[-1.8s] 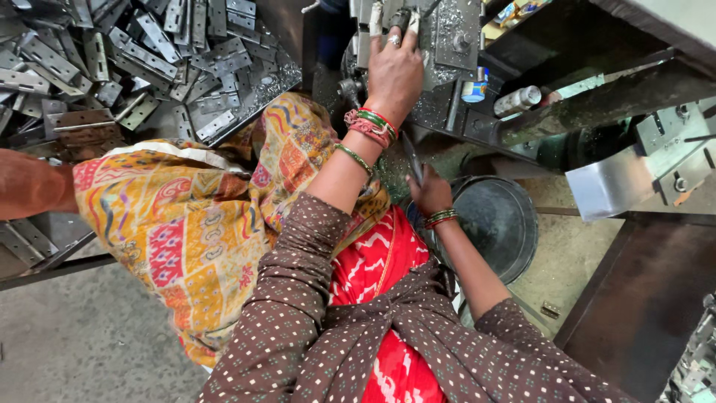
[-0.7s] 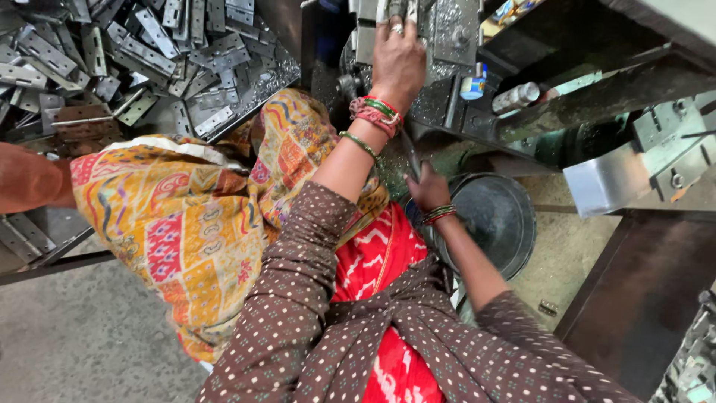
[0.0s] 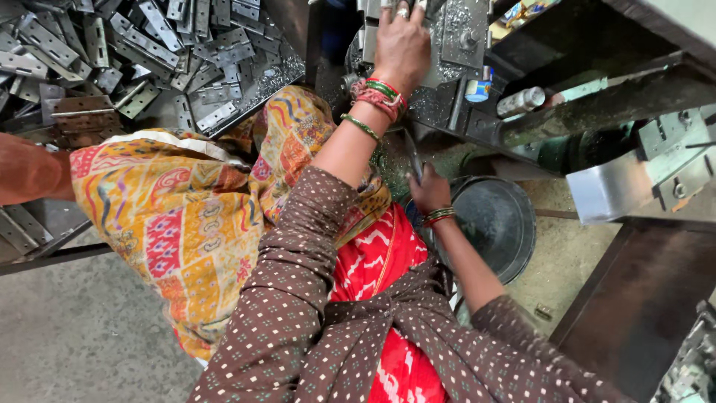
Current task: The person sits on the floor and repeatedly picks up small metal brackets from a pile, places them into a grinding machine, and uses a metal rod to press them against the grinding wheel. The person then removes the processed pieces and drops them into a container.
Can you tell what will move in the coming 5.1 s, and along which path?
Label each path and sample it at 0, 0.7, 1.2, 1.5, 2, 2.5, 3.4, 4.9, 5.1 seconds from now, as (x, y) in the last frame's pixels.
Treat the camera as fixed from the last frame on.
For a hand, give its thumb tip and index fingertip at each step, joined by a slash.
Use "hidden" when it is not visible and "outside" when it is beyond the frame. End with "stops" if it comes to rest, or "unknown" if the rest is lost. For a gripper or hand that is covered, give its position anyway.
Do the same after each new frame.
metal drill press lever: (409, 146) (396, 126) (401, 117) (402, 116) (402, 128) (412, 140) (401, 133) (397, 147) (397, 145)
steel hinge: hidden hidden hidden hidden (342, 9) (394, 64) (388, 5) outside (388, 11)
left hand: (419, 42)/(416, 37) (206, 70)/(199, 43) (235, 40)/(231, 37) (222, 53)/(222, 41) (344, 34)/outside (414, 106)/(400, 81) (399, 56)/(395, 43) (402, 36)/(401, 35) (394, 41)/(395, 38)
right hand: (408, 175)/(423, 171) (405, 161)/(428, 156) (404, 155)/(422, 154) (405, 155)/(425, 154) (405, 162)/(429, 157) (404, 164)/(428, 156) (404, 169)/(424, 162) (394, 171)/(409, 166) (392, 176)/(410, 170)

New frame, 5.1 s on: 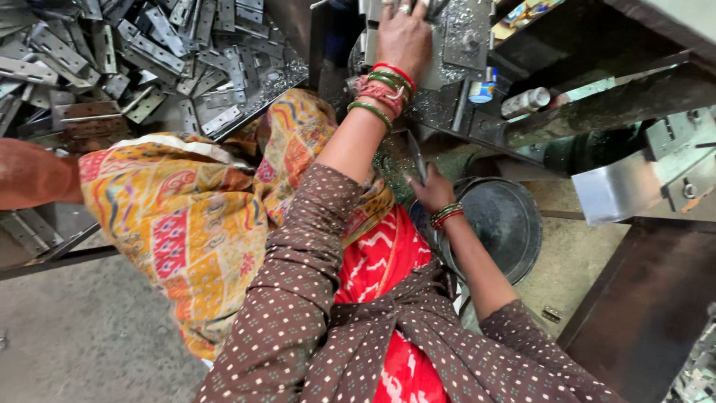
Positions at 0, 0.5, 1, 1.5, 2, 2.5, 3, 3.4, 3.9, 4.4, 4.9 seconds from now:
metal drill press lever: (413, 147) (432, 138) (426, 136) (423, 135) (424, 134) (420, 134) (414, 147) (414, 149) (418, 144) (426, 140) (419, 149)
steel hinge: (410, 10) (412, 60) (415, 39) (408, 27) (398, 48) (404, 15) (407, 10) (407, 11) (410, 9) (412, 12) (408, 6)
left hand: (415, 40)/(416, 38) (428, 99)/(426, 87) (426, 60)/(430, 31) (420, 55)/(420, 45) (427, 91)/(404, 53) (420, 60)/(416, 43) (421, 63)/(417, 53) (426, 53)/(422, 48) (425, 61)/(420, 58) (425, 58)/(420, 56) (429, 39)/(426, 36)
right hand: (408, 179)/(426, 172) (432, 153)/(451, 135) (430, 159)/(446, 142) (428, 161)/(442, 145) (427, 160)/(441, 145) (425, 165)/(441, 146) (407, 183)/(427, 163) (411, 179)/(428, 178) (415, 172)/(434, 168) (423, 175)/(444, 161) (416, 176)/(430, 168)

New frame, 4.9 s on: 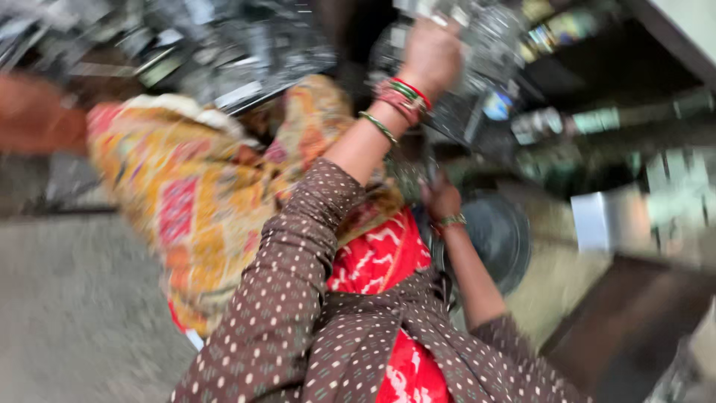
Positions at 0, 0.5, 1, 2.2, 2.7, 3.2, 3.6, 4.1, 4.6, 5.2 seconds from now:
metal drill press lever: (428, 154) (416, 135) (418, 135) (433, 142) (431, 144) (427, 141) (417, 151) (417, 153) (427, 141) (427, 133)
steel hinge: hidden hidden hidden (393, 59) (405, 53) (426, 20) (429, 14) outside outside (434, 24)
left hand: (456, 47)/(453, 45) (193, 47)/(171, 30) (187, 39)/(158, 19) (379, 58)/(366, 38) (433, 103)/(408, 52) (431, 68)/(432, 53) (434, 66)/(435, 52) (440, 43)/(435, 47) (440, 47)/(436, 45) (433, 79)/(425, 82)
right hand: (422, 181)/(437, 175) (421, 171)/(441, 172) (422, 174)/(440, 177) (429, 169)/(449, 169) (423, 172)/(447, 169) (424, 172)/(445, 168) (410, 182)/(424, 177) (414, 176)/(428, 173) (424, 177)/(443, 172) (439, 157)/(453, 151)

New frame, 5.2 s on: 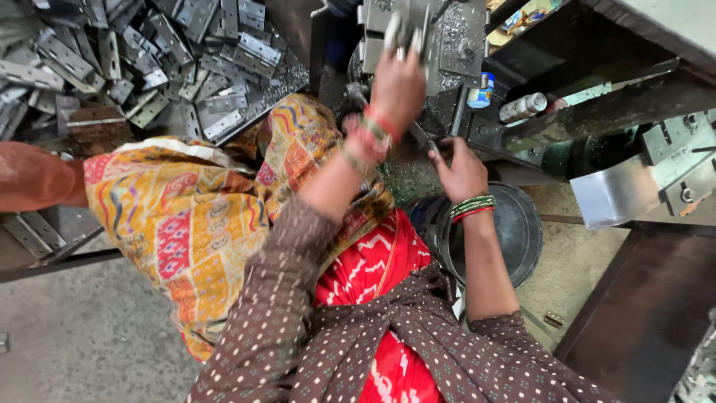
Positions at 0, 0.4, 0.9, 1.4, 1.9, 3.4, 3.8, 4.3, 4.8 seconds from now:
metal drill press lever: (418, 133) (424, 139) (424, 133) (421, 135) (409, 149) (437, 138) (405, 128) (405, 128) (420, 129)
steel hinge: (409, 25) (423, 78) (392, 25) (407, 23) (402, 14) (354, 41) hidden hidden hidden
left hand: (416, 79)/(409, 83) (433, 88)/(431, 73) (408, 62)/(395, 36) (422, 67)/(419, 51) (419, 68)/(413, 62) (360, 67)/(354, 46) (234, 68)/(234, 50) (230, 64)/(233, 60) (211, 49)/(201, 34)
right hand: (432, 155)/(446, 147) (443, 153)/(454, 143) (442, 153)/(450, 145) (441, 153)/(449, 146) (404, 180)/(422, 174) (437, 176)/(452, 163) (439, 142)/(447, 134) (443, 140)/(450, 133) (446, 143)/(453, 136)

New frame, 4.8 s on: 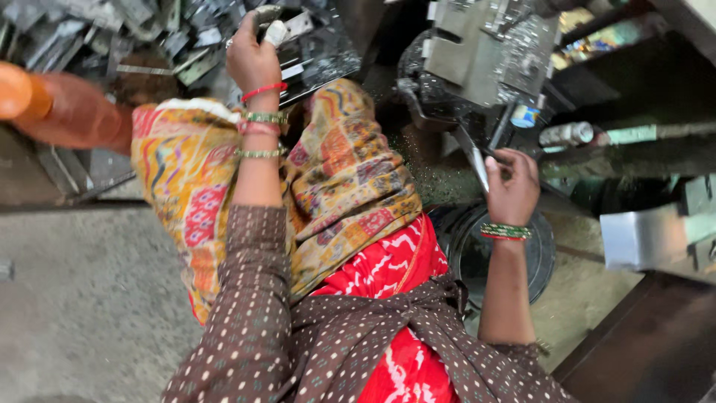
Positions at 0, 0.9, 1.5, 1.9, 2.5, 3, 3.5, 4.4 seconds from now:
metal drill press lever: (465, 140) (473, 145) (468, 144) (445, 158) (443, 163) (448, 160) (464, 145) (464, 144)
steel hinge: (289, 27) (469, 64) (469, 38) (473, 29) (465, 27) (468, 33) (472, 39) (470, 50)
left hand: (275, 28)/(270, 11) (468, 103)/(453, 63) (474, 81)/(469, 72) (474, 82)/(469, 75) (474, 64)/(470, 59) (482, 47)/(480, 49) (469, 92)/(466, 90) (476, 81)/(457, 48)
right hand: (490, 159)/(499, 153) (483, 164)/(494, 156) (478, 166)/(489, 159) (436, 187)/(450, 184) (436, 187)/(451, 186) (442, 183)/(459, 186) (477, 164)/(495, 155) (474, 168)/(490, 156)

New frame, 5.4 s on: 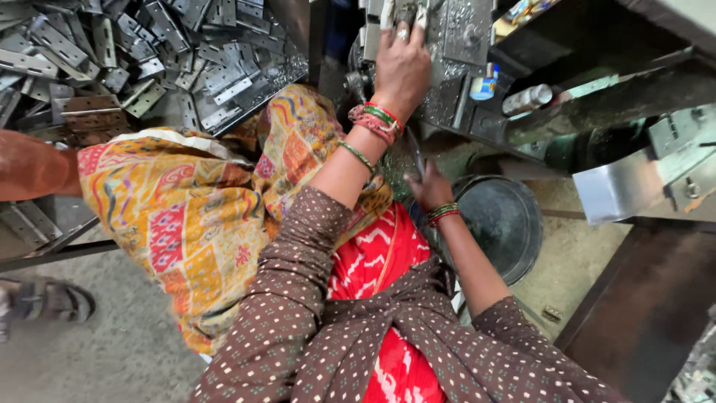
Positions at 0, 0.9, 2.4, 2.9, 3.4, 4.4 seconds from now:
metal drill press lever: (413, 146) (428, 138) (411, 126) (410, 114) (415, 121) (420, 131)
left hand: (422, 59)/(416, 54) (428, 49)/(424, 46) (201, 64)/(189, 54) unknown
right hand: (406, 178)/(426, 168) (427, 177)/(448, 167) (420, 162)/(441, 156) (417, 154)/(439, 151) (419, 157)/(442, 148) (417, 161)/(441, 153)

